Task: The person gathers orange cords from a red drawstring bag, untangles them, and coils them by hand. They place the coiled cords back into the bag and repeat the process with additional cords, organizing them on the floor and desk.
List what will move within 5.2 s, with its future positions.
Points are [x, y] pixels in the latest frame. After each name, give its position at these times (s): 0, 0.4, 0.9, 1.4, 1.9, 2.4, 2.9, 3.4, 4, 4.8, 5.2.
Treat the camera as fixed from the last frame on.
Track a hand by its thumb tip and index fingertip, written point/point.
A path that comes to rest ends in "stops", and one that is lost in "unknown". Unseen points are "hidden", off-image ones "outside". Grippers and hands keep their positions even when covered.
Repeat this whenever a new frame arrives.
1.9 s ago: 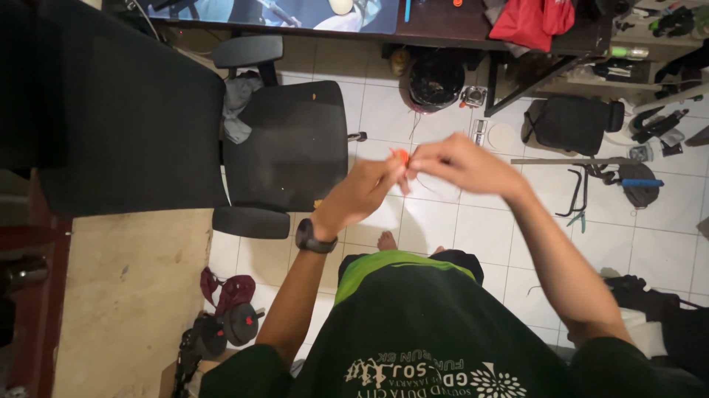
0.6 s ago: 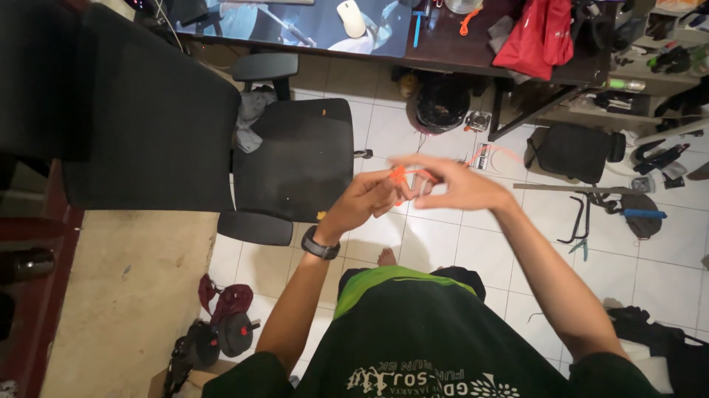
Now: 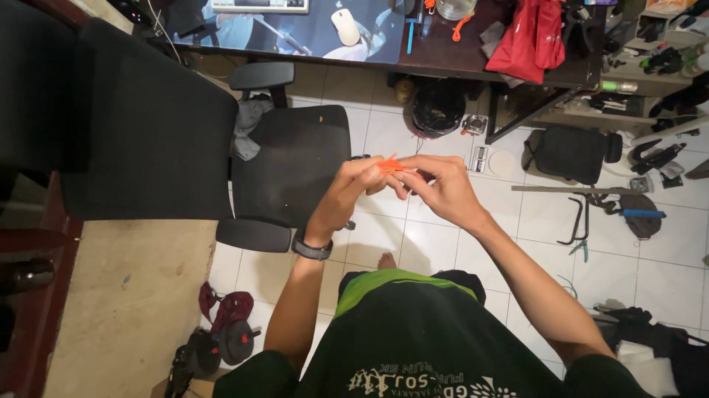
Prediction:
orange cord bundle: [390, 166] [391, 167] [370, 172] [378, 171] [379, 166] [413, 175] [427, 182] [430, 186] [439, 185] [458, 170] [472, 177]
left hand: [376, 168]/[399, 187] [373, 158]/[388, 174] [344, 150]/[373, 154] [346, 153]/[377, 153] [352, 155]/[387, 152] [414, 182]/[415, 177] [431, 203]/[430, 193] [414, 181]/[415, 201] [432, 179]/[430, 177] [450, 180]/[452, 170] [459, 178]/[462, 168]
right hand: [400, 175]/[392, 167] [400, 169]/[395, 160] [391, 183]/[390, 195] [391, 190]/[400, 191] [402, 169]/[410, 186] [422, 176]/[432, 186] [435, 181]/[453, 188] [445, 186]/[457, 198] [445, 169]/[432, 165] [462, 164]/[462, 172] [479, 169]/[476, 177]

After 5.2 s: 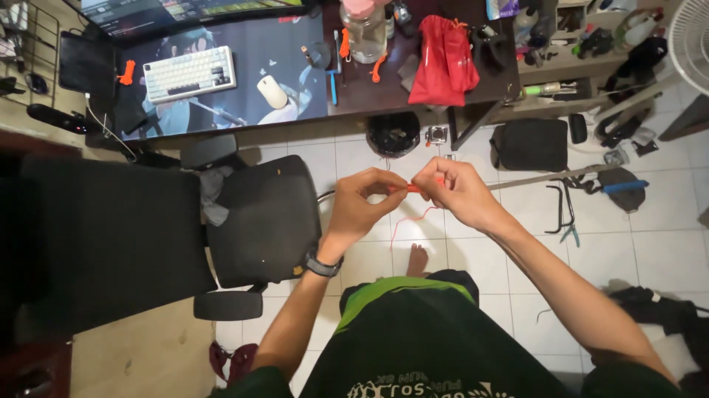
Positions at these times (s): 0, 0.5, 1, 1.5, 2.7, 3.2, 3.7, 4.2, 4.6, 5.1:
orange cord bundle: [414, 188] [453, 190] [452, 129] [462, 138] [474, 162] [456, 157] [406, 145] [352, 162] [303, 207] [248, 267]
left hand: [401, 191]/[401, 181] [434, 192]/[430, 182] [434, 143]/[427, 135] [445, 144]/[444, 136] [452, 166]/[443, 161] [434, 166]/[428, 159] [397, 163]/[393, 153] [342, 187]/[330, 188] [292, 232]/[278, 244] [246, 288]/[233, 306]
right hand: [420, 179]/[421, 187] [454, 143]/[447, 143] [445, 148]/[439, 139] [481, 161]/[458, 146] [469, 104]/[462, 113] [466, 150]/[455, 149] [438, 188]/[427, 185] [384, 204]/[381, 205] [293, 190]/[289, 189] [219, 244]/[223, 246]

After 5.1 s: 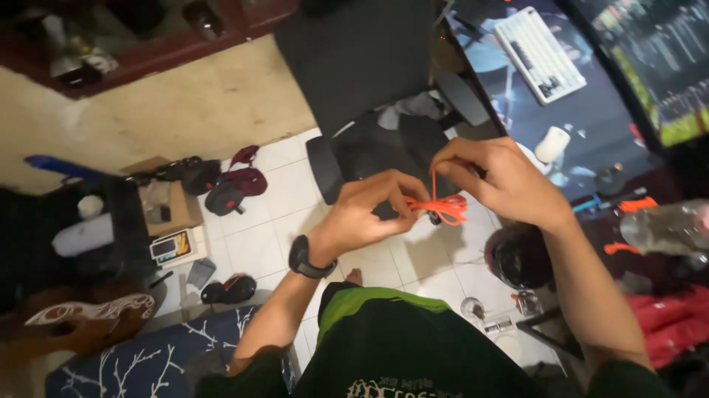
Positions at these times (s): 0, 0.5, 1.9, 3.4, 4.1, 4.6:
orange cord bundle: [438, 206] [488, 203] [584, 349] outside outside outside
left hand: [418, 213]/[400, 211] [471, 214]/[464, 205] [582, 356]/[599, 348] outside outside outside
right hand: [445, 169]/[438, 171] [503, 229]/[498, 221] [554, 377]/[551, 367] outside outside outside

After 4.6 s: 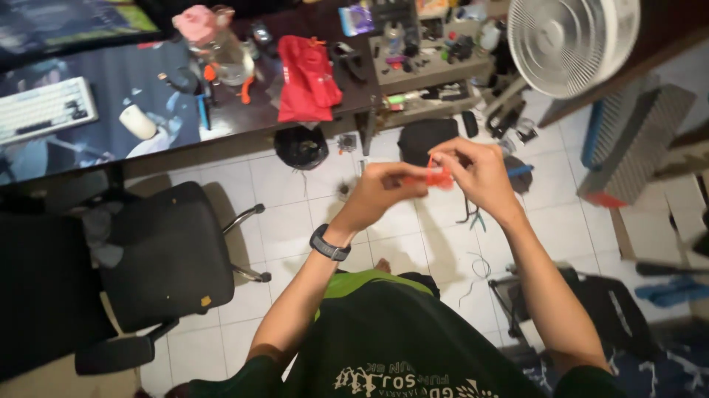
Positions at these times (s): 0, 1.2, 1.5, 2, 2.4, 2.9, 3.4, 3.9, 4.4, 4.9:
orange cord bundle: [434, 178] [401, 159] [418, 184] [380, 150] [402, 180] [392, 154] [399, 156] [402, 159] [396, 162] [393, 175]
left hand: [424, 194]/[431, 181] [397, 162]/[383, 156] [406, 189]/[409, 178] [366, 156]/[371, 141] [392, 184]/[402, 176] [381, 167]/[390, 154] [392, 163]/[395, 150] [398, 169]/[401, 157] [396, 171]/[393, 156] [396, 180]/[389, 166]
right hand: [440, 157]/[435, 154] [434, 187]/[424, 179] [421, 166]/[416, 155] [399, 163]/[399, 157] [398, 149]/[395, 143] [402, 167]/[401, 161] [403, 168]/[407, 160] [408, 169]/[409, 160] [401, 166]/[405, 156] [408, 172]/[408, 162]

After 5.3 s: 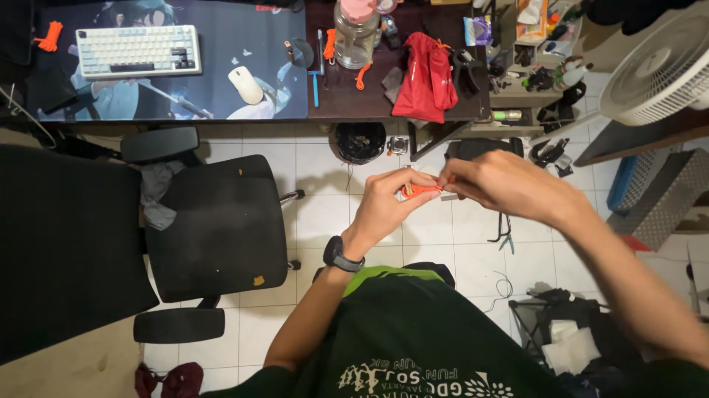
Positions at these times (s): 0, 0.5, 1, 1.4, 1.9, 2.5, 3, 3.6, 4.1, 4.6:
orange cord bundle: [427, 189] [425, 191] [390, 187] [393, 164] [400, 86] [359, 54] [354, 32] stops
red bag with orange drawstring: [441, 75] [441, 75] [441, 75] [441, 75] [441, 75] [441, 75] [441, 75] [441, 75] [436, 57] [438, 53]
red bag with black toggle: [418, 86] [418, 86] [418, 86] [418, 86] [418, 86] [418, 86] [418, 86] [418, 86] [418, 86] [411, 53]
left hand: [435, 195]/[430, 183] [429, 198]/[413, 182] [396, 192]/[390, 183] [394, 175]/[392, 165] [397, 112]/[387, 88] [331, 28]/[338, 40] [266, 14]/[273, 25] [226, 25]/[233, 45] [332, 101]/[336, 95] [400, 71]/[402, 65]
right hand: [451, 190]/[450, 179] [431, 176]/[436, 166] [409, 187]/[404, 170] [401, 175]/[397, 171] [401, 116]/[397, 106] [353, 62]/[350, 64] [356, 64]/[356, 65] [353, 71]/[359, 68] [424, 59]/[447, 49] [446, 58]/[450, 54]

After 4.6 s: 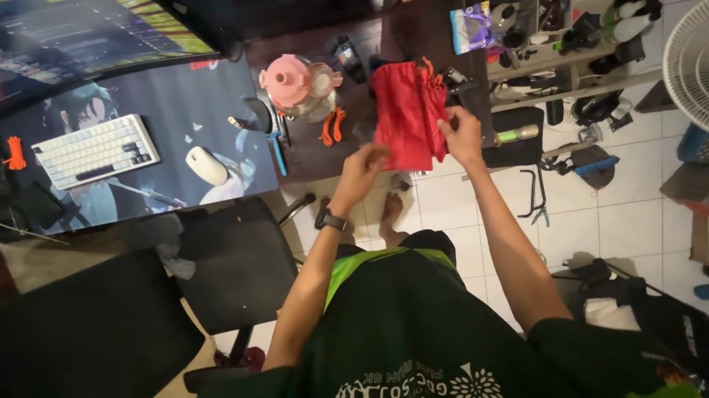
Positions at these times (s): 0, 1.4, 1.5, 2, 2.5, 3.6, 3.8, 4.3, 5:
red bag with orange drawstring: [433, 113] [401, 155] [397, 155] [324, 145] [339, 94] [305, 158] stops
red bag with black toggle: [401, 117] [400, 86] [400, 86] [390, 103] [385, 85] [358, 189] [354, 201] [332, 220] [338, 198]
left hand: [384, 159]/[387, 150] [380, 154]/[373, 140] [375, 156]/[369, 141] [328, 153]/[316, 140] [351, 105]/[332, 87] [345, 159]/[365, 152] [345, 166]/[368, 160] [338, 171]/[364, 168] [338, 175]/[351, 172]
right hand: [441, 121]/[446, 114] [403, 138]/[403, 130] [400, 135]/[400, 128] [410, 54]/[405, 37] [424, 61]/[428, 59] [381, 222]/[368, 208] [373, 229]/[355, 214] [352, 262]/[337, 256] [350, 234]/[344, 234]

